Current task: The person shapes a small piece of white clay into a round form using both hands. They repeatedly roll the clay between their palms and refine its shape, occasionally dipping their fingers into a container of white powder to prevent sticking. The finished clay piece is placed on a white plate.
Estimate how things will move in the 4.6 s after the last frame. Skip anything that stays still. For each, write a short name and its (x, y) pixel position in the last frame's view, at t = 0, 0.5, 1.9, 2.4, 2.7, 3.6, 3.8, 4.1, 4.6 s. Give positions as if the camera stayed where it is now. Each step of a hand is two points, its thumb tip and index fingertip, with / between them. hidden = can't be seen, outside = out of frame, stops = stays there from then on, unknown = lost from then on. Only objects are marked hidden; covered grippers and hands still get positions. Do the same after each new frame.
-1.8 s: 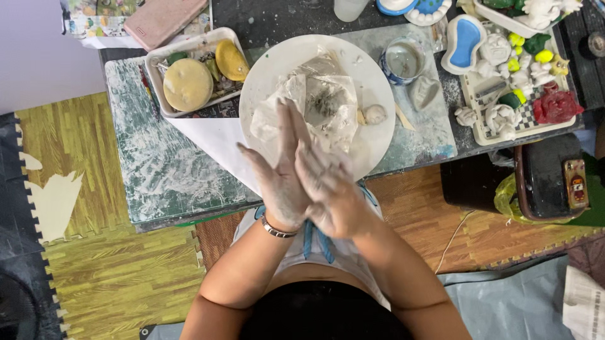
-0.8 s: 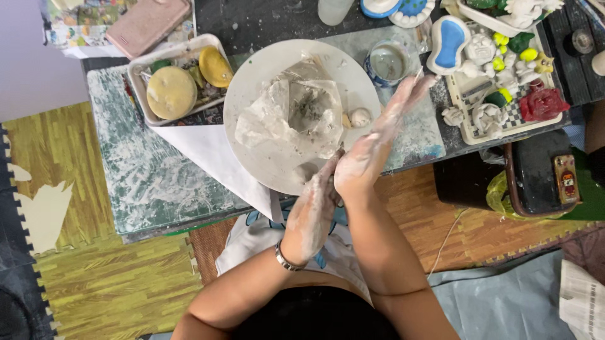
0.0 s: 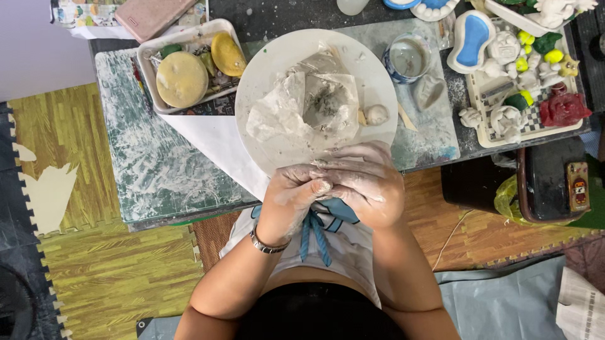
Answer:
rounded white clay figurine: (315, 172) (314, 172) (321, 190) (317, 198) (324, 209) (332, 217) (335, 220) (332, 225) (334, 219)
left hand: (322, 181)/(332, 183) (317, 187)/(302, 158) (315, 207)/(328, 170) (310, 209)/(331, 182) (319, 226)/(337, 194) (328, 242)/(341, 201) (335, 247)/(346, 202) (338, 255)/(344, 200) (335, 249)/(345, 202)
right hand: (324, 194)/(325, 170) (375, 165)/(377, 156) (344, 214)/(350, 192) (329, 223)/(336, 199) (327, 229)/(329, 202) (340, 245)/(340, 225) (331, 244)/(341, 229) (332, 233)/(343, 225) (377, 227)/(343, 194)

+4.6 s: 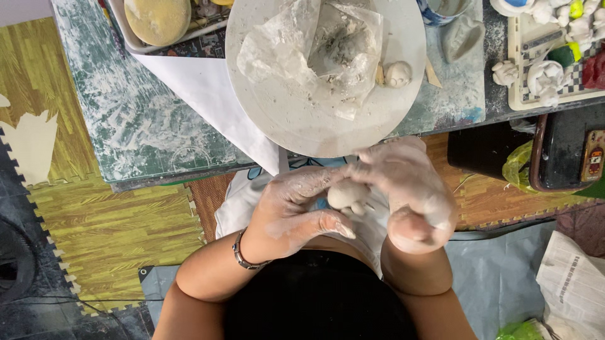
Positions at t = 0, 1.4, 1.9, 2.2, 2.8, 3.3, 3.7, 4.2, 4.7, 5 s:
rounded white clay figurine: (347, 195) (353, 204) (353, 209) (358, 204) (341, 190) (343, 201) (348, 184) (344, 189) (342, 181) (343, 181)
left hand: (347, 232)/(360, 175) (347, 230)/(361, 184) (349, 230)/(371, 195) (347, 221)/(366, 192) (352, 214)/(343, 184) (339, 224)/(356, 204) (331, 190)/(351, 186) (332, 188)/(353, 172) (321, 171)/(339, 172) (324, 169)/(340, 175)
right hand: (407, 215)/(361, 168) (361, 228)/(368, 199) (362, 241)/(366, 209) (367, 225)/(352, 193) (351, 186)/(336, 169) (360, 233)/(349, 201) (365, 203)/(354, 163) (349, 185)/(343, 165) (328, 211)/(336, 162) (331, 209)/(340, 159)

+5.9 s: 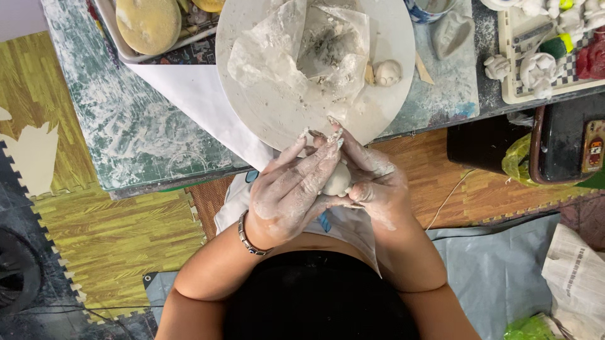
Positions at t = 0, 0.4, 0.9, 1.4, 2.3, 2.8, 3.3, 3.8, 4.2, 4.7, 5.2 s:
rounded white clay figurine: (336, 179) (328, 165) (334, 171) (333, 165) (344, 174) (349, 174) (346, 175) (346, 176) (349, 177) (350, 179) (349, 182)
left hand: (346, 198)/(333, 150) (340, 193)/(326, 134) (308, 165)/(322, 156) (320, 165)/(330, 156) (322, 166)/(340, 170) (327, 177)/(344, 167) (327, 182)/(344, 169) (328, 181)/(344, 166) (330, 183)/(348, 172) (331, 185)/(351, 172) (335, 183)/(350, 166)
right hand: (358, 193)/(334, 128) (360, 181)/(360, 105) (325, 197)/(329, 142) (322, 185)/(333, 139) (393, 168)/(347, 145) (380, 171)/(351, 147) (363, 161)/(350, 152) (365, 164)/(353, 152) (359, 175)/(358, 152) (382, 170)/(364, 142) (360, 177)/(361, 164)

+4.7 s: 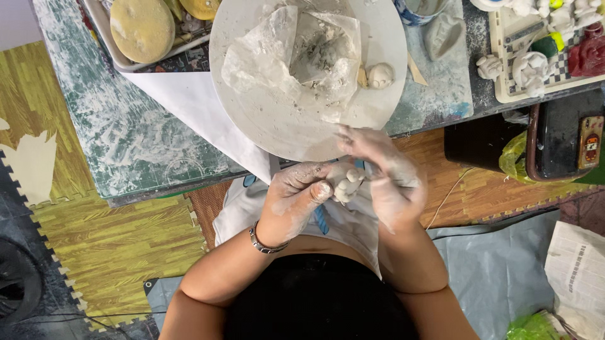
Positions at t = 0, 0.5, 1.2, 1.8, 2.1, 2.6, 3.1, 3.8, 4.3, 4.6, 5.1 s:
rounded white clay figurine: (345, 182) (344, 185) (345, 186) (299, 153) (289, 144) stops
left hand: (324, 189)/(345, 176) (330, 187)/(344, 170) (330, 195)/(345, 171) (294, 176)/(297, 139) (279, 158)/(291, 129) (303, 168)/(283, 113) (304, 163)/(284, 112) (279, 134)/(266, 105) (324, 98)/(324, 108) (309, 97)/(319, 101) (322, 107)/(326, 113)
right hand: (373, 174)/(356, 147) (353, 181)/(353, 168) (360, 193)/(359, 175) (427, 170)/(389, 117) (405, 152)/(383, 116) (371, 116)/(382, 109) (349, 86)/(352, 79) (319, 74)/(324, 62) (335, 112)/(340, 100) (331, 114)/(339, 82) (321, 116)/(323, 103)

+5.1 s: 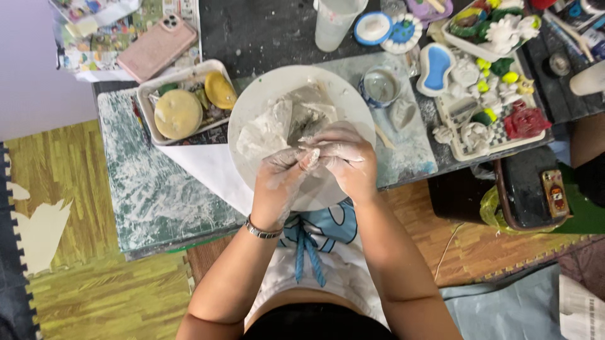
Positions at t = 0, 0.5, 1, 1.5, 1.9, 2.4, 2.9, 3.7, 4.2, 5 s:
small pinch of white clay: (316, 154) (313, 149) (310, 157) hidden hidden hidden hidden (314, 175) (302, 176) (284, 177)
left hand: (314, 155)/(318, 160) (305, 144)/(304, 142) (306, 151)/(306, 152) (304, 164)/(284, 133) (280, 165)/(260, 140) (275, 158)/(258, 137) (276, 159)/(257, 138) (303, 165)/(323, 169) (305, 185)/(314, 181) (276, 178)/(281, 173)
right hand: (314, 161)/(314, 151) (311, 154)/(303, 135) (306, 160)/(301, 146) (340, 125)/(339, 128) outside (357, 8)/outside outside (328, 173)/(323, 166) (307, 193)/(303, 169) (325, 152)/(327, 139)

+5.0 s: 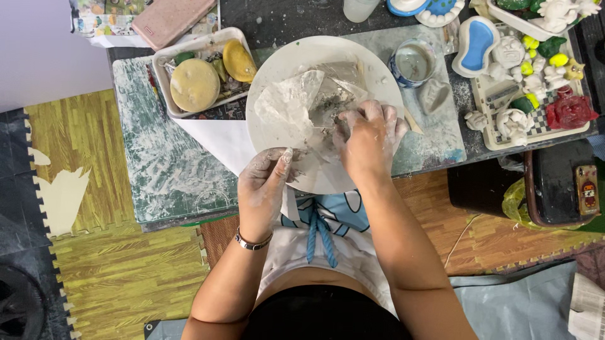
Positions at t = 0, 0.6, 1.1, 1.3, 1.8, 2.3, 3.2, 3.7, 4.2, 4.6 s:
small pinch of white clay: (295, 159) (305, 146) (329, 141) (329, 141) (341, 134) (337, 146) (334, 166) (332, 167) (349, 170) (338, 161)
left hand: (286, 159)/(292, 154) (298, 143)/(304, 136) (326, 134)/(331, 139) (325, 131)/(330, 141) (337, 137)/(346, 139) (332, 149)/(340, 155) (333, 166)/(337, 162) (335, 162)/(338, 164) (337, 164)/(338, 162) (333, 157)/(338, 159)
right hand: (338, 134)/(342, 119) (348, 135)/(350, 122) (338, 154)/(338, 135) (337, 153)/(338, 131) (346, 138)/(345, 130) (338, 151)/(327, 140) (341, 165)/(335, 156) (338, 162)/(327, 154) (355, 172)/(332, 152) (344, 171)/(335, 140)

